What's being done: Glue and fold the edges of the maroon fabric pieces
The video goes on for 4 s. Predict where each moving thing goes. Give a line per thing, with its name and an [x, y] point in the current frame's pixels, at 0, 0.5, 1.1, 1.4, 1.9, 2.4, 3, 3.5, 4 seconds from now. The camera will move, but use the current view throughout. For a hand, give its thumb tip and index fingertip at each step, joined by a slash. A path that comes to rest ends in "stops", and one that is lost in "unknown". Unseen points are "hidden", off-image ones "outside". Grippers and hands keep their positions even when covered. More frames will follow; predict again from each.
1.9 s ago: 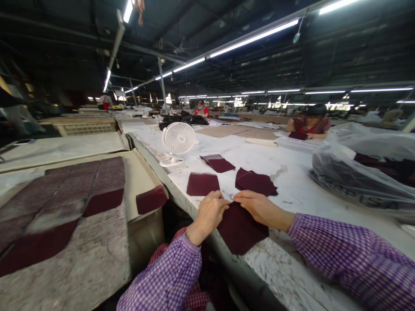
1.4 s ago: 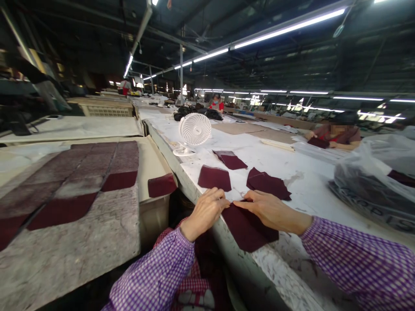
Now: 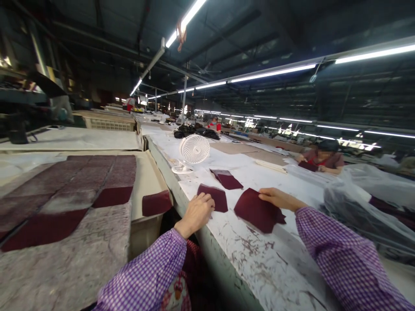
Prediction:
maroon fabric piece: [257, 210] [264, 211] [263, 202] stops
maroon fabric piece: [213, 198] [224, 211] [242, 240] [242, 239] [243, 240] [243, 240] [239, 239] [237, 239] [234, 233]
left hand: [214, 208]/[213, 209] [224, 222]/[226, 226] [235, 217]/[238, 216] [235, 217]/[238, 219] [233, 215]/[241, 219] [233, 216]/[242, 218] [223, 216]/[223, 220] [213, 215]/[214, 218] [215, 207]/[214, 208]
right hand: [257, 198]/[262, 204] [248, 195]/[246, 201] [246, 222]/[238, 212] [250, 211]/[244, 214] [248, 215]/[247, 219] [251, 217]/[241, 215] [246, 223]/[229, 219] [239, 221]/[220, 217] [235, 220]/[228, 215]

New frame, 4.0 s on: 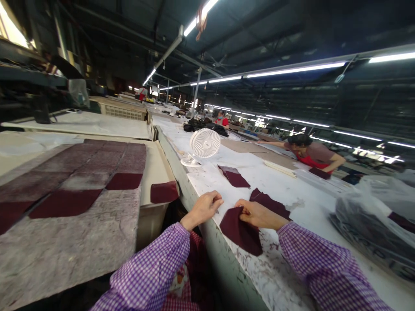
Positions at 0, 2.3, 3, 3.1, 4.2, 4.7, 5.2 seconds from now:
maroon fabric piece: [241, 230] [280, 211] stops
stack of glued maroon fabric pieces: [233, 176] [226, 189] [225, 197] [225, 197] [225, 197] [231, 194] [232, 199]
maroon fabric piece: hidden [232, 196] [230, 206] [231, 205] [232, 207] [262, 195] [296, 181]
left hand: [223, 202]/[222, 203] [226, 199]/[224, 200] [216, 196]/[219, 195] [217, 201]/[219, 200] [218, 208]/[220, 210] [227, 212]/[228, 209] [227, 202]/[227, 203]

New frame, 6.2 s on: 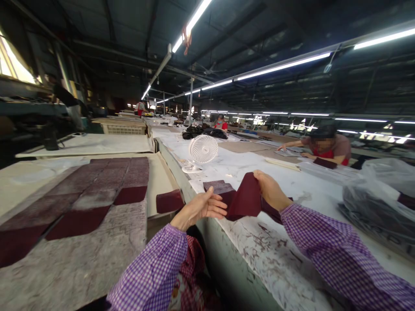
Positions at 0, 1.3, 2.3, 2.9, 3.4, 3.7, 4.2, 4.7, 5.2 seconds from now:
maroon fabric piece: [246, 198] [260, 241] [259, 240] [256, 240] [251, 240] [244, 241] [237, 241] [238, 234] [273, 210]
left hand: [213, 186]/[221, 199] [247, 216]/[251, 220] [246, 215]/[253, 219] [242, 215]/[250, 221] [240, 216]/[245, 220] [229, 216]/[232, 218] [228, 216]/[229, 218] [219, 207]/[225, 203] [245, 216]/[239, 208]
right hand: [252, 177]/[253, 181] [257, 214]/[253, 211] [258, 216]/[255, 218] [259, 220]/[256, 222] [256, 223]/[247, 222] [258, 224]/[244, 220] [250, 224]/[231, 217] [246, 221]/[232, 207] [268, 196]/[268, 195]

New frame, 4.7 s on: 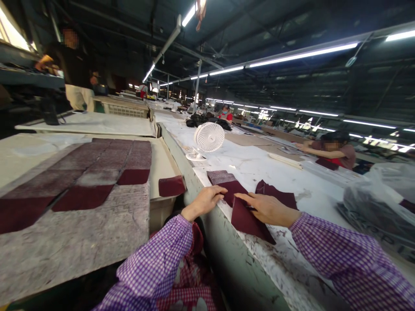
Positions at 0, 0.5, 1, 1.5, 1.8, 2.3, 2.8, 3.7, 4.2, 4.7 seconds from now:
maroon fabric piece: [250, 220] [283, 202] [282, 202] [285, 199] stops
maroon fabric piece: [233, 191] [233, 191] [235, 196] [235, 193] [235, 195] [202, 179] [200, 169] [260, 236] stops
left hand: [223, 195]/[229, 192] [249, 206]/[242, 198] [228, 192]/[231, 196] [230, 194]/[233, 197] [235, 192]/[233, 193] [193, 169]/[194, 172] [201, 175]/[199, 182] [251, 209]/[252, 215] [252, 210]/[254, 215] [254, 212]/[256, 217]
right hand: [249, 210]/[235, 196] [273, 190]/[272, 188] [263, 189]/[257, 185] [251, 190]/[246, 190] [243, 188]/[240, 188] [235, 194]/[230, 190] [236, 192]/[232, 189] [266, 209]/[261, 206] [267, 212]/[266, 213] [266, 215]/[264, 218]

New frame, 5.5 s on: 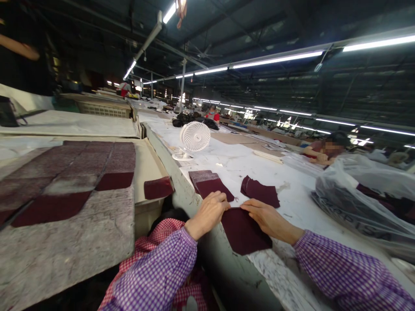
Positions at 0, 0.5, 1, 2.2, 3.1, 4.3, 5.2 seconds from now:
maroon fabric piece: [245, 231] [243, 232] [244, 232] [258, 198] [256, 191] stops
maroon fabric piece: [215, 189] [215, 189] [215, 189] [217, 189] [216, 191] [238, 224] [247, 231]
left hand: [227, 207]/[228, 211] [226, 208]/[222, 209] [224, 207]/[222, 210] [212, 192]/[215, 196] [211, 190]/[215, 194] [244, 230]/[243, 232] [237, 205]/[242, 209]
right hand: [249, 212]/[239, 210] [248, 215]/[230, 210] [244, 215]/[225, 209] [246, 179]/[242, 180] [227, 187]/[231, 192] [242, 212]/[238, 200] [249, 204]/[246, 207]

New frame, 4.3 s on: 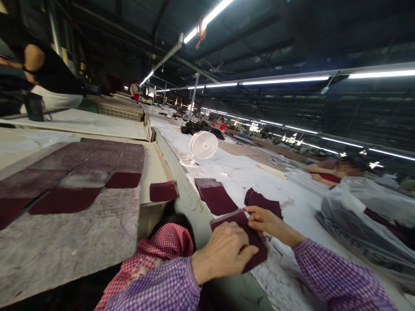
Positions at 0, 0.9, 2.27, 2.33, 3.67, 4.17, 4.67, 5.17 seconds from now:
maroon fabric piece: [243, 235] [250, 243] [248, 243] [247, 243] [248, 235] [264, 211] [264, 205] [264, 205]
maroon fabric piece: [219, 200] [219, 200] [219, 200] [219, 200] [219, 200] [221, 198] [184, 175] [220, 205]
left hand: [248, 241]/[247, 244] [242, 216]/[246, 221] [230, 218]/[230, 221] [229, 218]/[228, 218] [229, 217]/[223, 206] [217, 199]/[220, 203] [179, 177]/[186, 178] [221, 212]/[224, 217]
right hand: [247, 223]/[243, 211] [253, 217]/[250, 219] unknown

